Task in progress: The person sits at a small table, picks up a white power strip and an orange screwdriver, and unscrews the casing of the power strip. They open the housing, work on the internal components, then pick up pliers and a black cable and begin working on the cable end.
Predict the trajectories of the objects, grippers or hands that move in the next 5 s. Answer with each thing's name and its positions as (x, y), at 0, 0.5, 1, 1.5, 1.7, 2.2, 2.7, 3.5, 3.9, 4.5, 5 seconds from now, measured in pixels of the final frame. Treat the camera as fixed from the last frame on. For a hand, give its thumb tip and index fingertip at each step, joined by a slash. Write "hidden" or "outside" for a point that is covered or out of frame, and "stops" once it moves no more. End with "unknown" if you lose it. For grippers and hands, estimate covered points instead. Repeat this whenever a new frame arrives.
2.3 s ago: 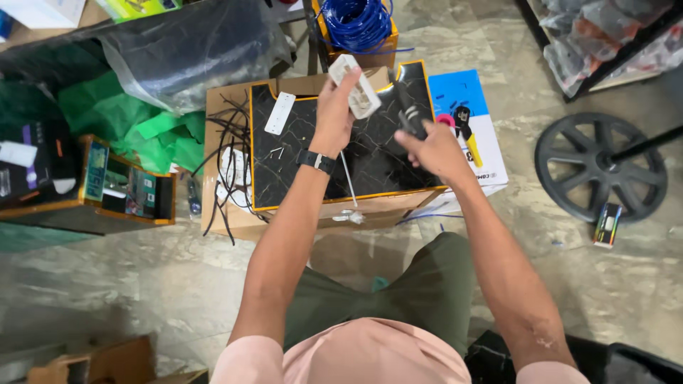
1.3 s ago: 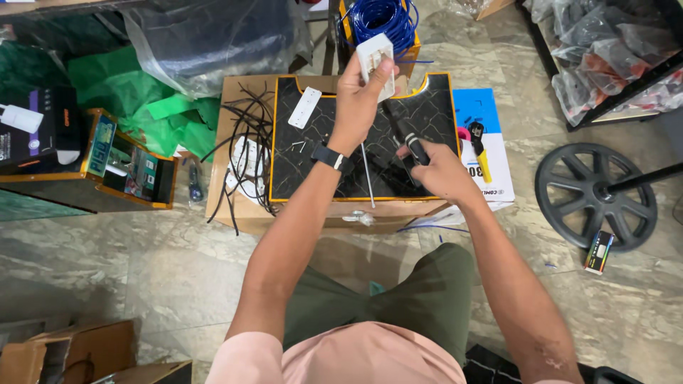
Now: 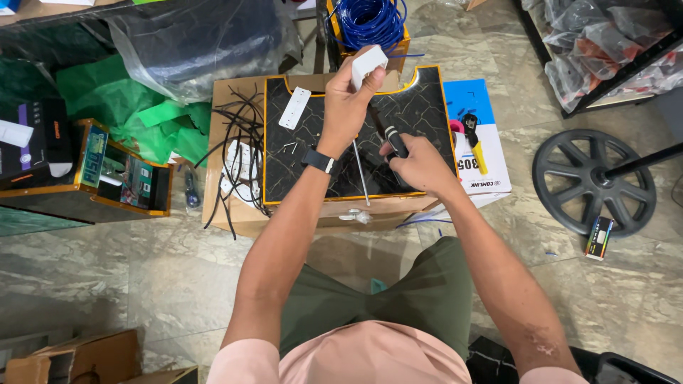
white power strip housing: (369, 66) (349, 64) (376, 65) (360, 63) (375, 58) (349, 74) (356, 81) (371, 102) (346, 109) (335, 129) (369, 155)
black and grey pliers: (390, 137) (388, 135) (396, 135) (397, 135) (399, 135) (398, 131) (408, 110) (418, 102) (403, 128) (415, 135) (415, 135)
orange screwdriver: (357, 160) (357, 160) (357, 160) (357, 160) (357, 160) (357, 160) (357, 160) (357, 160) (357, 160) (345, 136) (376, 115)
left hand: (382, 73)/(379, 52) (362, 61)/(368, 54) (385, 70)/(385, 51) (366, 55)/(371, 48) (388, 63)/(384, 46) (345, 59)/(355, 58) (350, 69)/(356, 59) (372, 96)/(379, 90) (348, 97)/(356, 96) (335, 123)/(321, 104) (366, 140)/(355, 125)
right hand: (393, 163)/(386, 155) (396, 160)/(391, 155) (400, 161)/(394, 155) (406, 167)/(394, 154) (406, 164)/(393, 151) (406, 158)/(404, 155) (397, 148)/(393, 129) (397, 125)/(396, 121) (399, 138)/(415, 133) (358, 166)/(367, 148) (388, 137)/(392, 134)

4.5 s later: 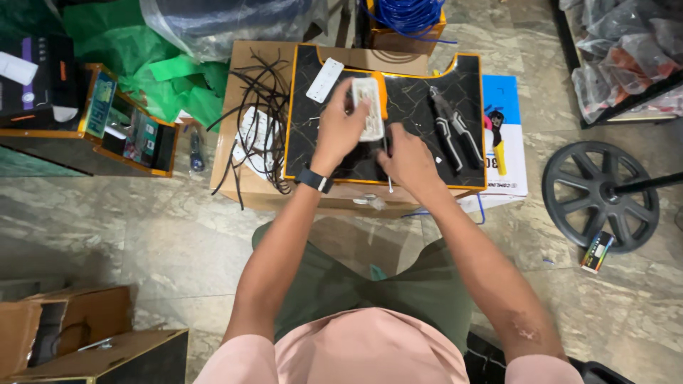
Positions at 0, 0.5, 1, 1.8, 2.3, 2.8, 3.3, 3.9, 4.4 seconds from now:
white power strip housing: (367, 109) (399, 141) stops
orange screwdriver: (383, 117) (412, 100) stops
black cable: hidden hidden hidden (234, 158) (240, 152) (243, 118) (248, 76) (239, 72) (301, 16)
left hand: (368, 103)/(354, 81) (397, 125)/(388, 108) (305, 95)/(305, 90) (227, 146)/(226, 144) (234, 133)/(237, 139) (246, 107)/(244, 110) (243, 47)/(246, 42) (231, 42)/(232, 34) (258, 42)/(252, 37)
right hand: (383, 151)/(395, 133) (418, 125)/(423, 122) (366, 128)/(366, 124) (283, 139)/(288, 141) (284, 141)/(288, 142) (283, 141)/(285, 141) (282, 140)/(281, 135) (300, 97)/(296, 88) outside

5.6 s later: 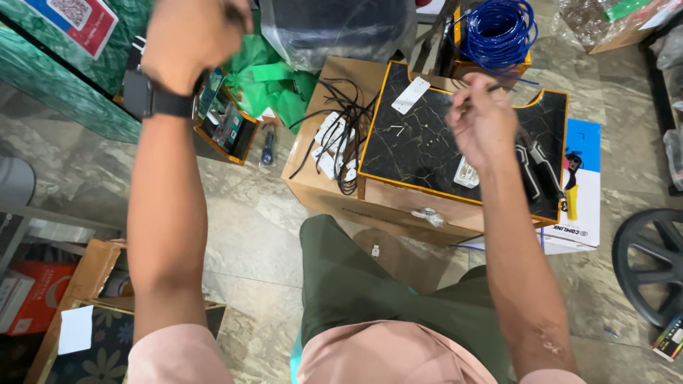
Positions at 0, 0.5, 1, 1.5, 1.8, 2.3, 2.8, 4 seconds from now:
black and grey pliers: (534, 160) (534, 160) (534, 160) (534, 160) (534, 160) (533, 148) (531, 139) (511, 137)
black cable: (438, 91) (391, 169) (414, 194) (440, 212) (446, 214) (441, 209) (412, 237) (407, 238)
right hand: (484, 78)/(472, 80) (415, 133)/(408, 142) (489, 152)/(491, 154) (510, 163)/(510, 166) (512, 166)/(522, 162) (528, 163)/(549, 157) (519, 177)/(512, 174) (501, 191)/(493, 159)

